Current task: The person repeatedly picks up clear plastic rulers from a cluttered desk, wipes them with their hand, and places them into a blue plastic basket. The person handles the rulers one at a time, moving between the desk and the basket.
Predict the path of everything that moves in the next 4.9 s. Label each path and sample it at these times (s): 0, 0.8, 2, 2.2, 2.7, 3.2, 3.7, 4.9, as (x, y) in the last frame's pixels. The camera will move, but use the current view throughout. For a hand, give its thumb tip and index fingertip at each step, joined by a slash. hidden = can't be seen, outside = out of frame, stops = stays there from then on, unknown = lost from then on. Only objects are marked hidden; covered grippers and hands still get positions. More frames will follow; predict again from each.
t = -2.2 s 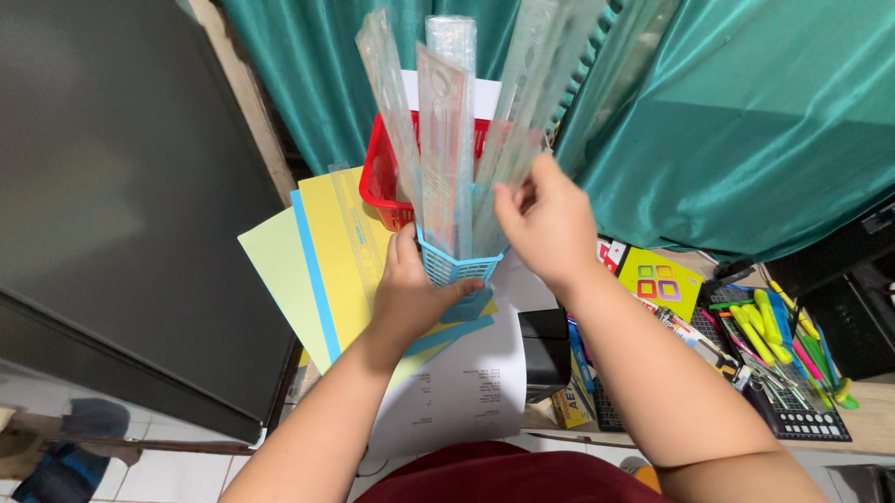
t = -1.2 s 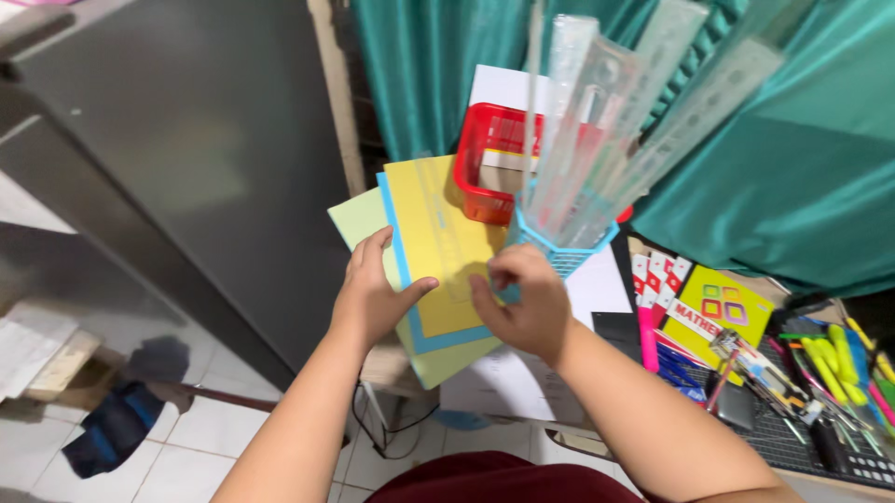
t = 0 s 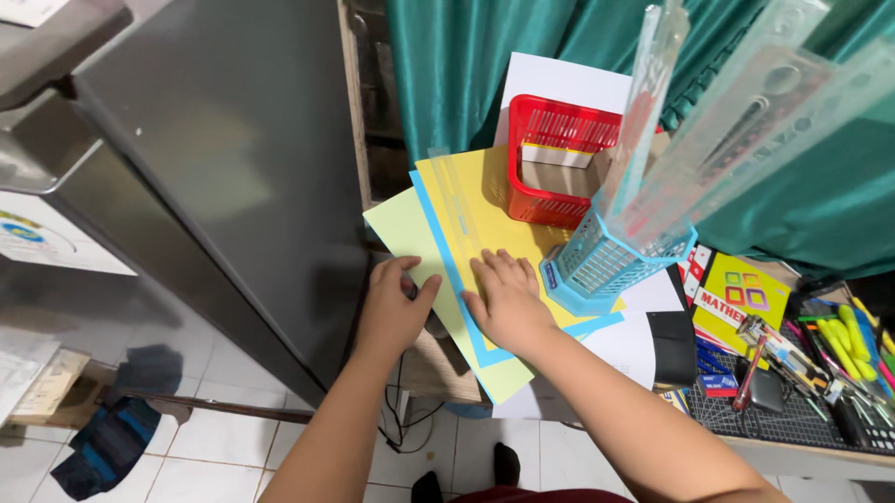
clear plastic ruler with blue label and slot: (463, 228) (429, 247) (448, 405) (470, 453) outside outside outside outside
left hand: (437, 281)/(415, 262) (436, 270)/(395, 253) (487, 473)/(467, 442) outside/(489, 488) outside outside outside outside
right hand: (467, 297)/(475, 261) (458, 337)/(450, 297) (558, 402)/(547, 382) (574, 455)/(563, 431) outside outside outside outside

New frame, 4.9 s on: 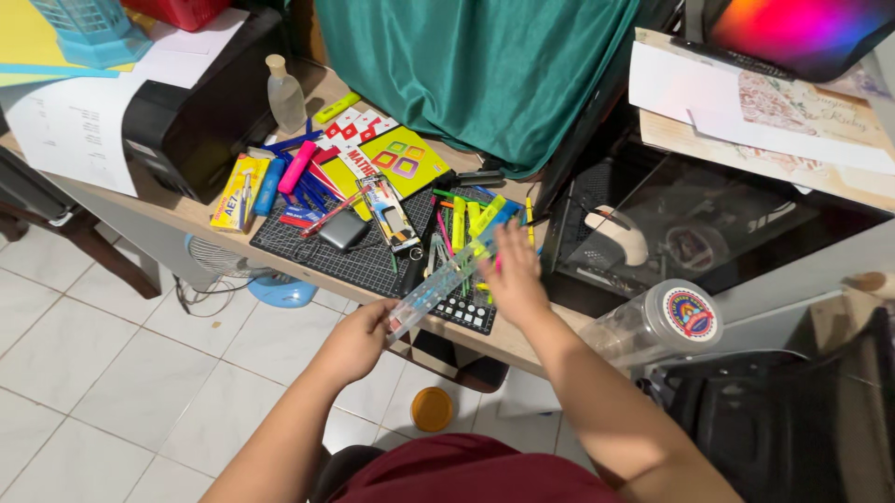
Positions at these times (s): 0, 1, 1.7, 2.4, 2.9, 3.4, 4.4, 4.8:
clear plastic ruler with blue label and slot: (441, 284) (426, 260) (405, 249) (398, 238) (395, 248) (414, 271) (129, 433) outside
left hand: (387, 322)/(401, 304) (370, 303)/(379, 297) (355, 283)/(369, 280) (356, 275)/(369, 272) (365, 284)/(377, 279) (380, 345)/(389, 337) (118, 496)/(166, 426) outside
right hand: (473, 262)/(489, 222) (480, 237)/(495, 212) (512, 189)/(519, 174) (489, 178)/(522, 141) (414, 252)/(424, 197) (389, 381)/(358, 328) outside outside

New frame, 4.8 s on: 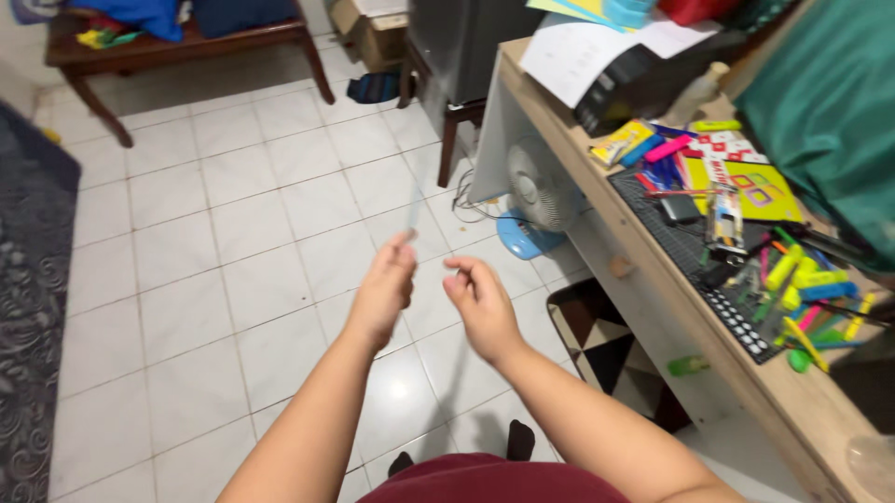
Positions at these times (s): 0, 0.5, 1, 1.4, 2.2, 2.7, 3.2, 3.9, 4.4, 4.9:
clear plastic ruler with blue label and slot: (414, 217) (382, 239) (389, 161) (427, 101) outside outside outside outside outside outside
left hand: (410, 251)/(413, 235) (361, 306)/(364, 283) (337, 218)/(345, 217) (378, 151)/(383, 154) (433, 37)/(446, 48) (517, 35)/(515, 44) outside outside outside outside
right hand: (445, 287)/(445, 269) (375, 253)/(375, 257) (479, 127)/(475, 137) (555, 78)/(554, 84) (517, 23)/(515, 30) (644, 36)/(638, 41) outside outside outside outside

